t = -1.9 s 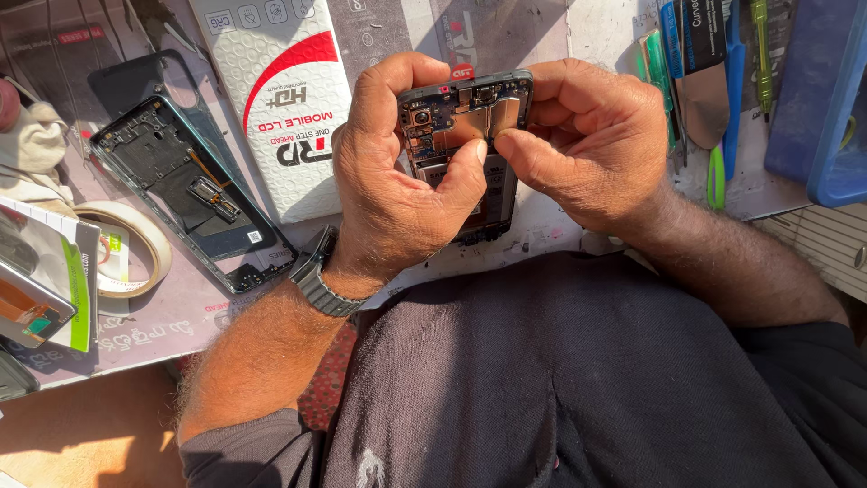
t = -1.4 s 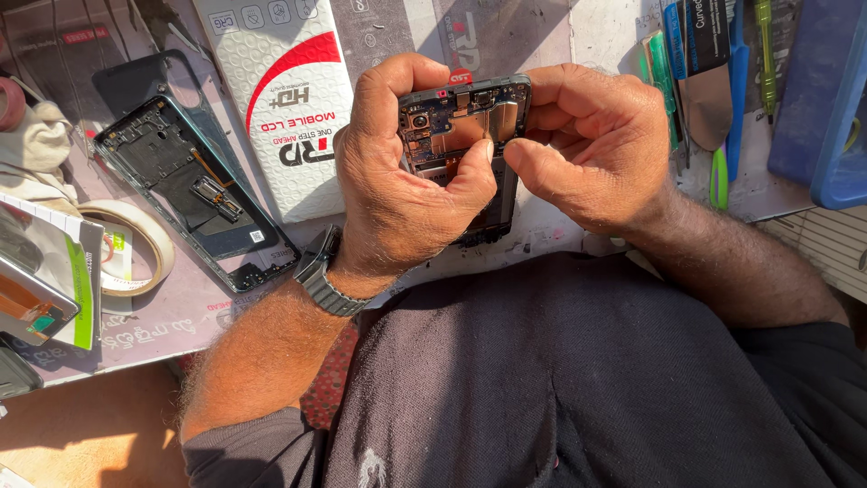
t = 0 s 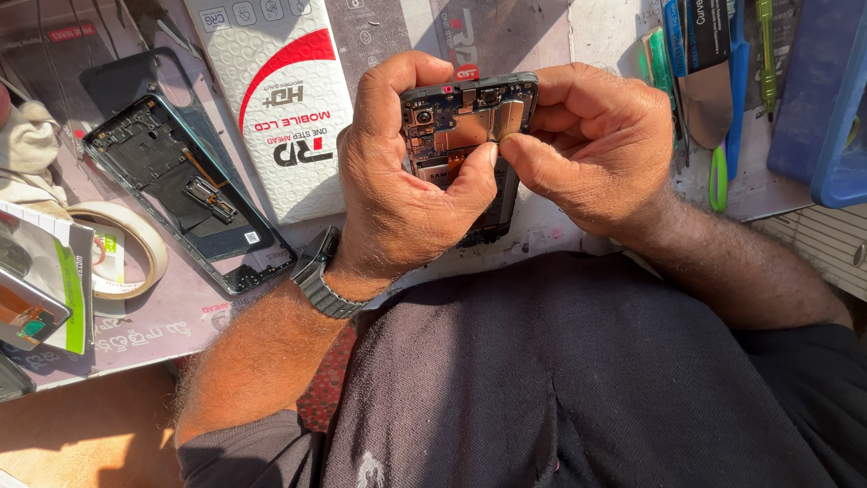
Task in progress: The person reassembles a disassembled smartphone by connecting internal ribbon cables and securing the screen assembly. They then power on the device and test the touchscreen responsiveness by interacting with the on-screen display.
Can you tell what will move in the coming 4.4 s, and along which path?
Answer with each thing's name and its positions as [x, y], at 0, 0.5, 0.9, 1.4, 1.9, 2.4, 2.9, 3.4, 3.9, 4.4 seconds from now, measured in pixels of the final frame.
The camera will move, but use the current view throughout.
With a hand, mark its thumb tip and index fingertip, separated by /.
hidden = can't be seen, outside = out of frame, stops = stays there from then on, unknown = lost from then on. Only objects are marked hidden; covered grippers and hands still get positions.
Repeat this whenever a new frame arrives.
opened smartphone with new screen: [470, 157] [469, 159] [477, 165] [482, 169] [475, 171] [482, 171] [483, 173] [476, 173] [487, 169] [491, 168]
left hand: [494, 146]/[443, 78] [489, 147]/[441, 80] [477, 160]/[445, 80] [486, 162]/[452, 100] [492, 156]/[451, 92] [489, 162]/[453, 89] [498, 162]/[460, 102] [496, 161]/[459, 86] [495, 163]/[466, 92] [492, 164]/[467, 103]
right hand: [515, 142]/[508, 99] [511, 147]/[508, 104] [516, 153]/[515, 115] [524, 155]/[517, 114] [518, 161]/[511, 115] [528, 153]/[523, 127] [521, 159]/[523, 126] [521, 157]/[519, 124] [529, 170]/[524, 107] [533, 179]/[519, 129]

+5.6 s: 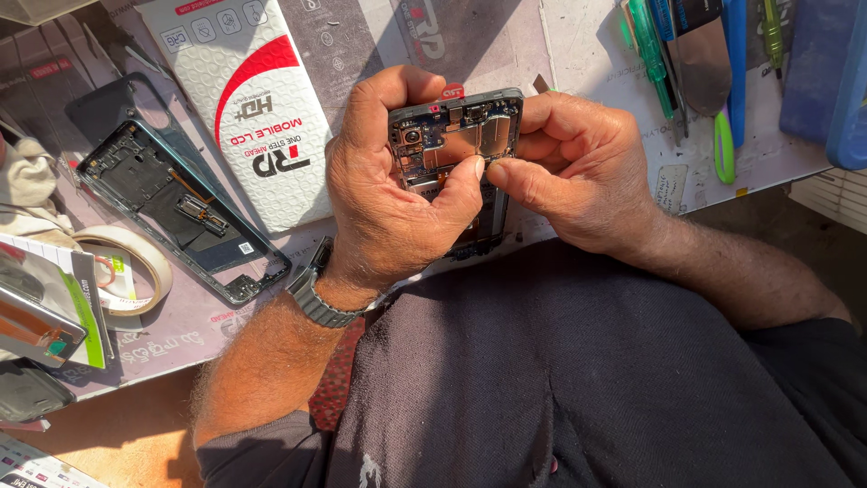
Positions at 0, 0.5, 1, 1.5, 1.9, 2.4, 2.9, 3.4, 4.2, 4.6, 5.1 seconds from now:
opened smartphone with new screen: [459, 171] [459, 171] [458, 174] [461, 175] [462, 177] [457, 177] [463, 179] [455, 173] [466, 184] stops
left hand: [475, 162]/[430, 93] [474, 163]/[429, 93] [472, 158]/[432, 91] [480, 163]/[441, 95] [477, 159]/[441, 91] [473, 162]/[435, 96] [477, 171]/[436, 107] [463, 158]/[410, 99] [457, 156]/[432, 100] [457, 159]/[436, 105] [458, 160]/[436, 110]
right hand: [499, 171]/[492, 125] [504, 159]/[488, 133] [498, 167]/[491, 132] [504, 155]/[492, 140] [501, 166]/[492, 148] [506, 175]/[493, 144] [502, 169]/[497, 157] [496, 186]/[488, 121] [496, 177]/[471, 130] [493, 171]/[474, 140] [486, 178]/[473, 146]

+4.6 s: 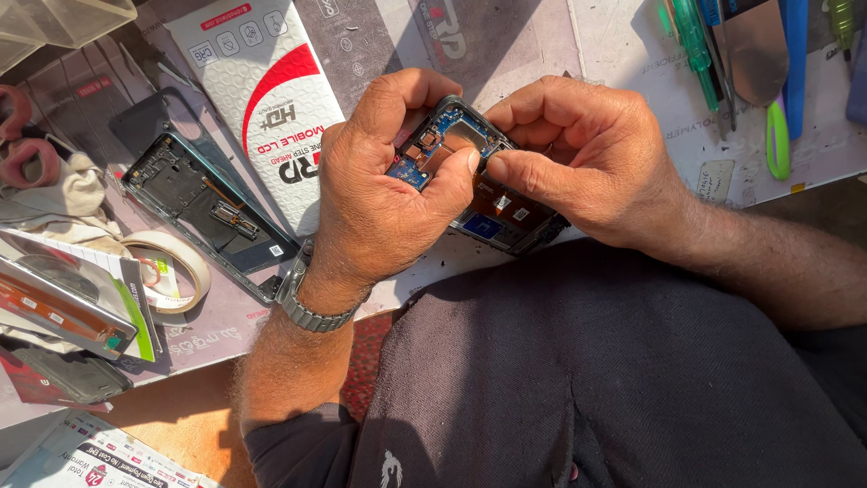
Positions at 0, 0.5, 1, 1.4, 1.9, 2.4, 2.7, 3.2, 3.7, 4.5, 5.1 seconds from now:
left hand: [466, 153]/[441, 98] [468, 154]/[443, 103] [459, 162]/[438, 103] [454, 158]/[441, 103] [454, 158]/[438, 103] [458, 158]/[444, 102] [461, 158]/[448, 115] [456, 168]/[447, 115] [471, 169]/[451, 122] [458, 167]/[457, 109] [454, 171]/[465, 109]
right hand: [502, 165]/[483, 133] [496, 172]/[484, 138] [501, 190]/[510, 145] [494, 189]/[510, 154] [472, 181]/[481, 154] [476, 180]/[485, 156] [486, 190]/[494, 163] [488, 197]/[489, 172] [493, 201]/[482, 174] [504, 171]/[519, 136] [504, 168]/[522, 125]

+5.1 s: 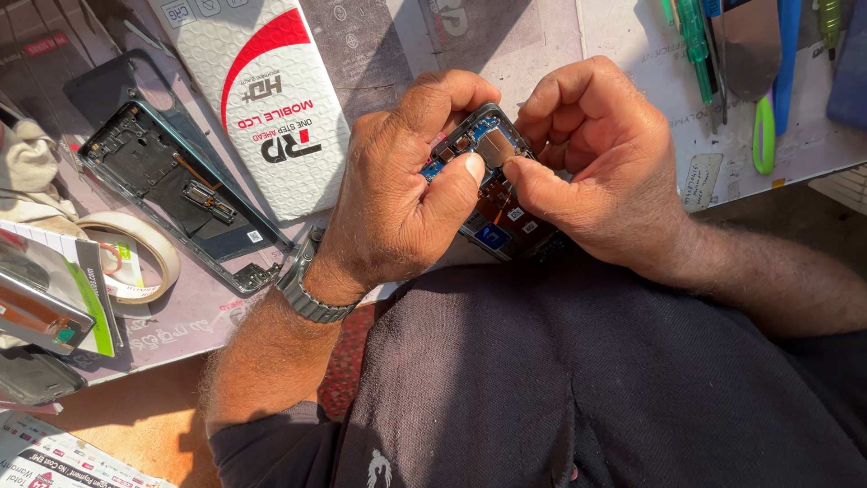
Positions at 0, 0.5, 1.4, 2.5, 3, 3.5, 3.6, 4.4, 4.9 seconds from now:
opened smartphone with new screen: [494, 186] [496, 186] [494, 189] [494, 186] [518, 159] [484, 60] [487, 56] [510, 114] [506, 115]
left hand: [468, 162]/[482, 96] [475, 164]/[485, 103] [497, 160]/[484, 105] [477, 165]/[452, 43] [429, 146]/[471, 35] [454, 88]/[547, 39] [425, 59]/[553, 52] [502, 117]/[506, 25] [504, 112]/[513, 38]
right hand: [514, 161]/[536, 117] [515, 161]/[546, 121] [523, 169]/[543, 124] [513, 178]/[534, 126] [557, 128]/[588, 96] [525, 30]/outside [530, 65]/outside [563, 101]/[552, 97] [552, 121]/[547, 116]

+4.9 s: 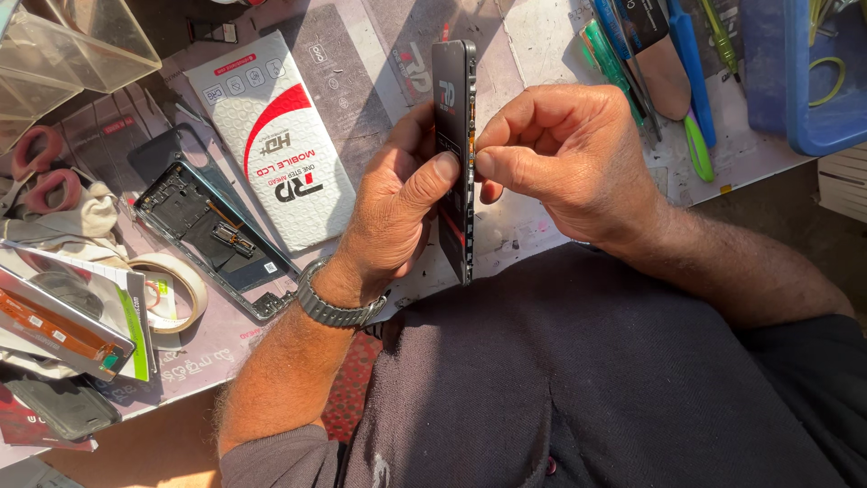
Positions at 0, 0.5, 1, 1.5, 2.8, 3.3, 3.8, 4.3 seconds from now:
left hand: [450, 156]/[458, 102] [457, 162]/[442, 96] [459, 166]/[436, 91] [458, 169]/[433, 87] [465, 171]/[430, 90] [464, 172]/[424, 82] stops
right hand: [488, 159]/[484, 156] [494, 162]/[491, 162] [495, 161]/[490, 160] [495, 158]/[493, 159] stops

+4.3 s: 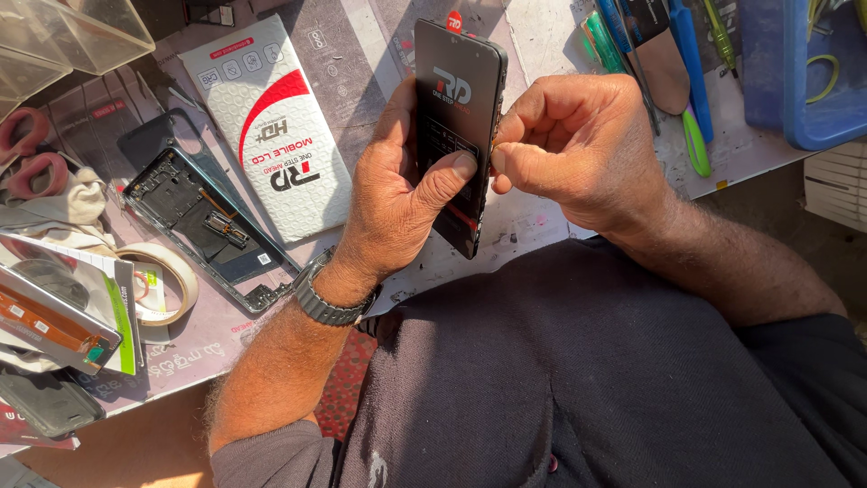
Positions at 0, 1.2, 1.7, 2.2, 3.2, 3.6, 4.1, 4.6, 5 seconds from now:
opened smartphone with new screen: [459, 138] [461, 133] [463, 131] [462, 131] [468, 101] [472, 121] [435, 132] [442, 187] [473, 234]
left hand: [467, 166]/[430, 73] [472, 160]/[437, 67] [474, 158]/[437, 73] [472, 159]/[435, 67] [435, 130]/[427, 47] [445, 133]/[449, 79] [415, 150]/[411, 113] [424, 232]/[405, 160] [461, 301]/[442, 202]
right hand: [503, 152]/[503, 152] [507, 146]/[505, 146] [510, 143]/[509, 143] [508, 144]/[507, 144] [519, 112]/[514, 83] [534, 115]/[517, 85] [468, 189]/[442, 137] [488, 226]/[464, 169] [506, 253]/[486, 199]

